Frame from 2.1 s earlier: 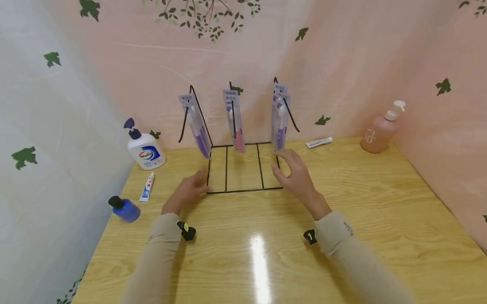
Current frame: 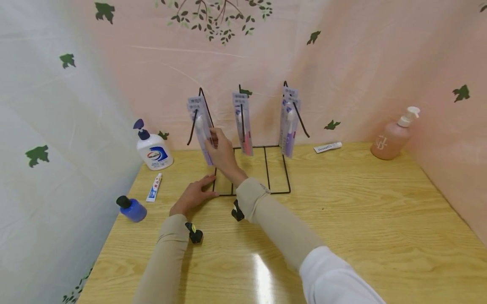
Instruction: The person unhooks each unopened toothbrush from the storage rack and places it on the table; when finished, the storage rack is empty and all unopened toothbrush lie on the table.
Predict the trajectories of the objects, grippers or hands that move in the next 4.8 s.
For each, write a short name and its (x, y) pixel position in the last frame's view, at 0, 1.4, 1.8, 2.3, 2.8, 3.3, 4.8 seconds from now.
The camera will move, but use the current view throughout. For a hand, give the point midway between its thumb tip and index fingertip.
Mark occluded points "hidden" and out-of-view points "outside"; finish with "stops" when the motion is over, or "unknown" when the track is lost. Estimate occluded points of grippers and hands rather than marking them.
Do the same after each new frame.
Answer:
packaged purple toothbrush: (201, 132) (213, 150) (214, 155) (214, 162) (214, 166) (213, 168) (261, 175)
right hand: (207, 135) (216, 149) (217, 154) (217, 160) (217, 164) (216, 166) (264, 173)

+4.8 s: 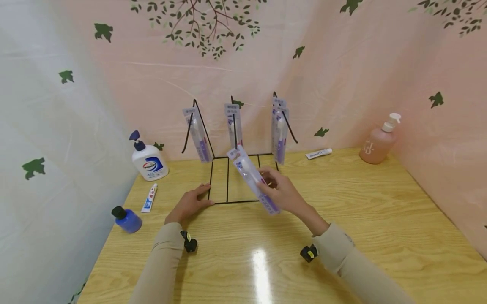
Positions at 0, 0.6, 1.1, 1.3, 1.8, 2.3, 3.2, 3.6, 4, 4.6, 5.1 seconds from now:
packaged purple toothbrush: (253, 180) (282, 187) (298, 186) (299, 184) (298, 186) (298, 190) (299, 194) stops
right hand: (257, 178) (289, 180) (308, 176) (308, 174) (304, 176) (302, 180) (305, 183) (297, 177) (270, 167) (231, 164) (210, 154)

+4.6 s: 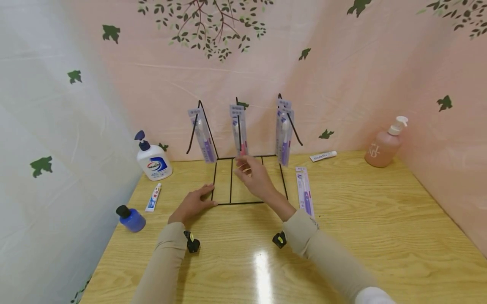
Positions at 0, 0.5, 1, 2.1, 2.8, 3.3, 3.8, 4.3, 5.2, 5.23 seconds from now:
packaged purple toothbrush: (202, 135) (202, 135) (201, 135) (202, 137) (204, 148) (206, 154) (210, 159) (212, 166) (212, 179) (212, 179)
right hand: (235, 165) (214, 154) (209, 139) (206, 130) (208, 137) (209, 143) (212, 148) (212, 156) (211, 168) (211, 168)

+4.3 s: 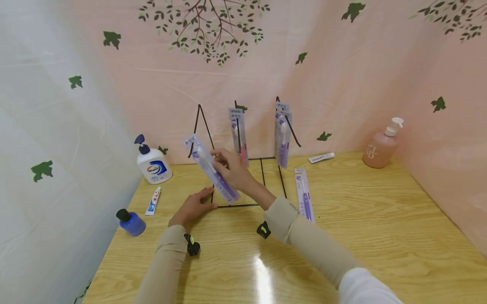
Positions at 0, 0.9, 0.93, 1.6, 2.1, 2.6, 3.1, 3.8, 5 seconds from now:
packaged purple toothbrush: (212, 168) (211, 181) (211, 181) (226, 185) (251, 187) (277, 189) (307, 189) (323, 194) (323, 199)
right hand: (211, 158) (211, 169) (210, 170) (226, 174) (252, 175) (281, 175) (311, 174) (326, 178) (318, 175)

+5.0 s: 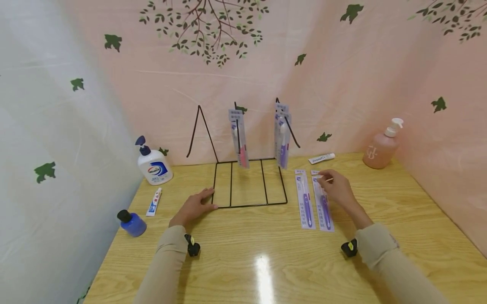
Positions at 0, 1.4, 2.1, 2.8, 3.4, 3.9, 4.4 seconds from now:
packaged pink toothbrush: (239, 140) (239, 140) (241, 148) (244, 156) (245, 164) (247, 170) (249, 177)
right hand: (318, 176) (246, 145) (245, 141) (248, 148) (250, 156) (251, 162) (252, 168)

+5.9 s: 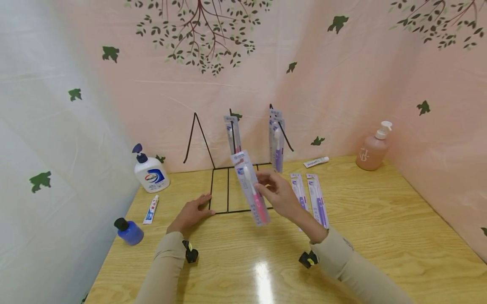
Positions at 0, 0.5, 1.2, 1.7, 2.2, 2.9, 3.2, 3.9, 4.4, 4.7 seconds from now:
packaged pink toothbrush: (250, 188) (263, 188) (286, 189) (305, 189) (324, 189) (336, 197) (336, 201) (334, 204) stops
right hand: (255, 181) (268, 181) (292, 180) (310, 177) (330, 176) (341, 181) (339, 185) (336, 191) (338, 189) (332, 181)

